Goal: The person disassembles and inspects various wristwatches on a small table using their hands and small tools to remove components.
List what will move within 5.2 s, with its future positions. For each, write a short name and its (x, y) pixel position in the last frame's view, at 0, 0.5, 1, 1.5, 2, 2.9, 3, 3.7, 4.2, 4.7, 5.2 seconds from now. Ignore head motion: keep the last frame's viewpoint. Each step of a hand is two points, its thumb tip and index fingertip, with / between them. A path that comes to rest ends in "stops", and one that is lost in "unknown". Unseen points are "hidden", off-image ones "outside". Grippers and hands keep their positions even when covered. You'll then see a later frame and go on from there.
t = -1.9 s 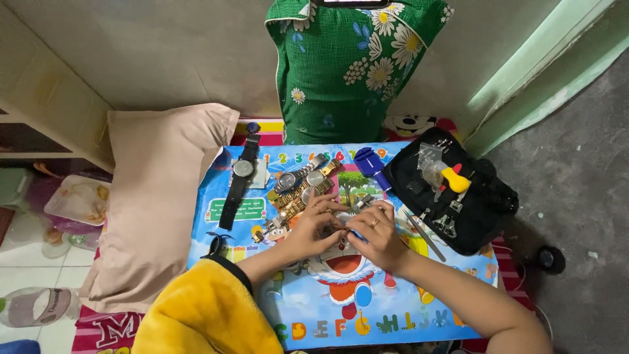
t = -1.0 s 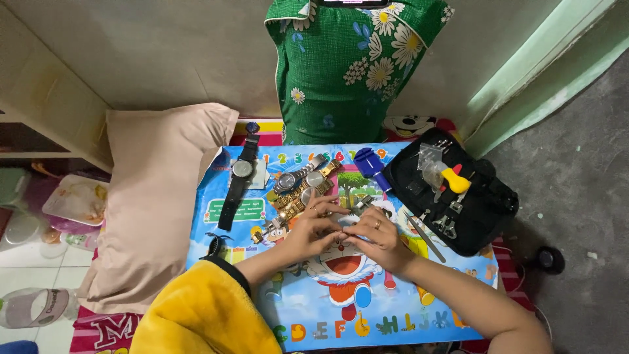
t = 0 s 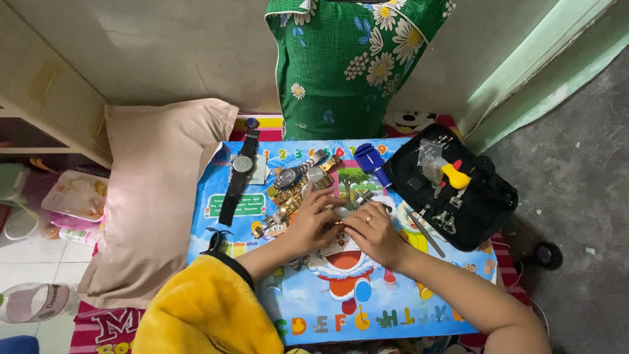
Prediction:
thin metal watch tool: hidden (405, 238) hidden hidden hidden hidden hidden hidden hidden hidden (380, 207)
left hand: (341, 226)/(338, 223) (340, 223)/(338, 220) (340, 222)/(337, 220) (333, 227)/(332, 222) (330, 224)/(330, 220) (329, 226)/(329, 215) (332, 223)/(331, 212) stops
right hand: (342, 224)/(341, 222) (344, 222)/(341, 223) (345, 219)/(341, 220) (348, 231)/(342, 226) (352, 217)/(349, 212) (335, 229)/(336, 227) (334, 229)/(334, 226) (341, 224)/(336, 219) (333, 223)/(338, 225) (388, 210)/(393, 205) (382, 213)/(384, 210)

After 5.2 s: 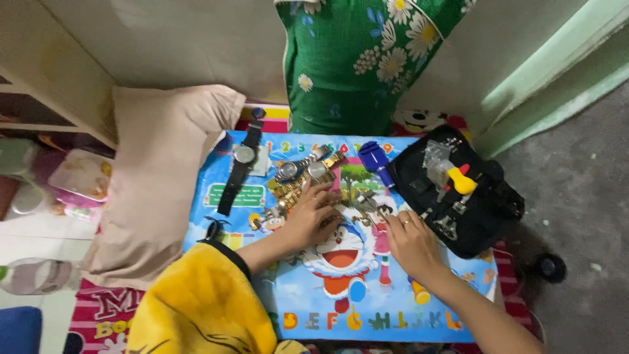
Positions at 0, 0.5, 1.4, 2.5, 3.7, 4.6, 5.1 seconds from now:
small gold wristwatch: (332, 218) (332, 218) (333, 218) (333, 216) (331, 202) stops
thin metal watch tool: (384, 216) (377, 218) (362, 222) (374, 218) (384, 203) (392, 216) (390, 215)
left hand: (341, 221)/(338, 216) (337, 222)/(335, 218) (339, 218)/(337, 213) (340, 219)/(338, 214) (336, 205)/(337, 202) (335, 204)/(341, 201) (330, 198)/(333, 194)
right hand: (386, 222)/(388, 218) (393, 231)/(392, 213) (381, 225)/(373, 220) (387, 225)/(381, 219) (398, 211)/(389, 205) (382, 218)/(382, 220) (383, 217)/(382, 218)

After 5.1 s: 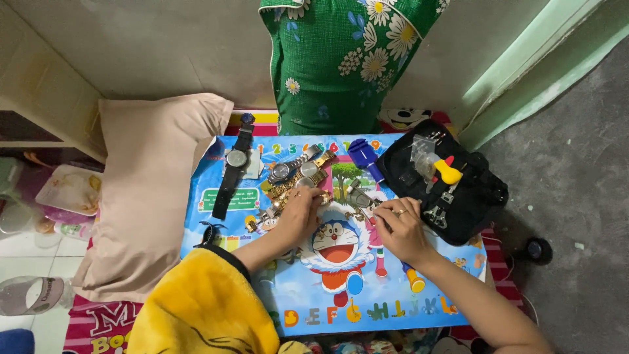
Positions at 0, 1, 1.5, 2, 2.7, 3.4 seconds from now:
left hand: (321, 197)/(325, 193) (333, 203)/(330, 197) (333, 204)/(329, 199) (329, 200)/(328, 195) (325, 196)/(324, 192) (321, 193)/(321, 189)
right hand: (375, 212)/(374, 214) (375, 212)/(374, 214) (371, 216)/(376, 221) (374, 211)/(371, 213) (356, 233)/(352, 231) (359, 241)/(357, 229)

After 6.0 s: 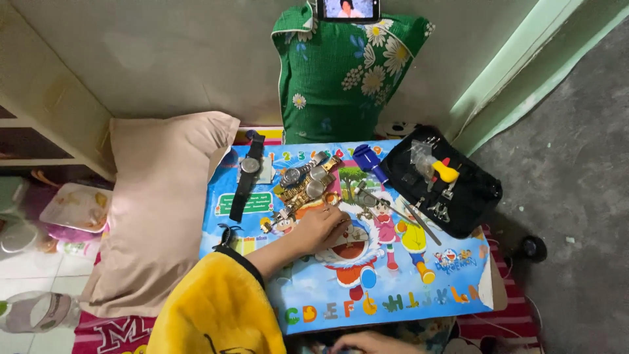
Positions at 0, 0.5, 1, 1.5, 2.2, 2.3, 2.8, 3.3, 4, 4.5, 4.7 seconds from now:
left hand: (347, 222)/(347, 220) (346, 223)/(344, 218) (345, 221)/(344, 216) (346, 221)/(346, 217) (347, 221)/(347, 218) (346, 219)/(345, 215) (340, 213)/(340, 207) (339, 211)/(338, 207) (339, 215)/(341, 209) (340, 216)/(341, 209) (344, 218)/(345, 213)

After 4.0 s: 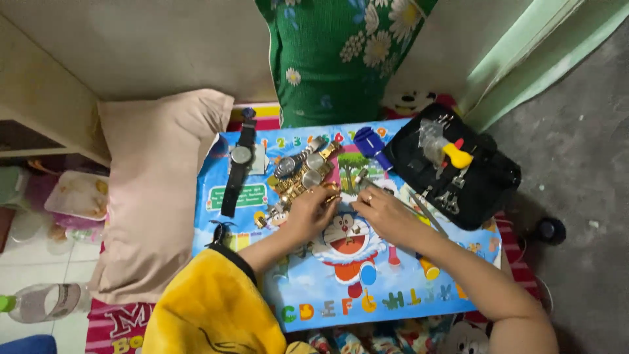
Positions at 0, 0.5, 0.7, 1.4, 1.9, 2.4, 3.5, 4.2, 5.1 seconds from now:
small gold wristwatch: (332, 199) (333, 199) (335, 203) (336, 208) (335, 212) (335, 213) (333, 203) (337, 209) (337, 208)
left hand: (336, 202)/(338, 195) (337, 202)/(338, 195) (341, 205)/(342, 200) (345, 210)/(342, 207) (346, 214)/(342, 212) (346, 217)/(343, 215) (343, 204)/(339, 201) (346, 212)/(344, 207) (345, 207)/(343, 203)
right hand: (358, 209)/(357, 207) (357, 203)/(352, 200) (359, 200)/(350, 198) (351, 207)/(345, 204) (348, 213)/(343, 205) (349, 214)/(342, 208) (360, 201)/(349, 199) (357, 204)/(350, 203) (351, 205)/(346, 206)

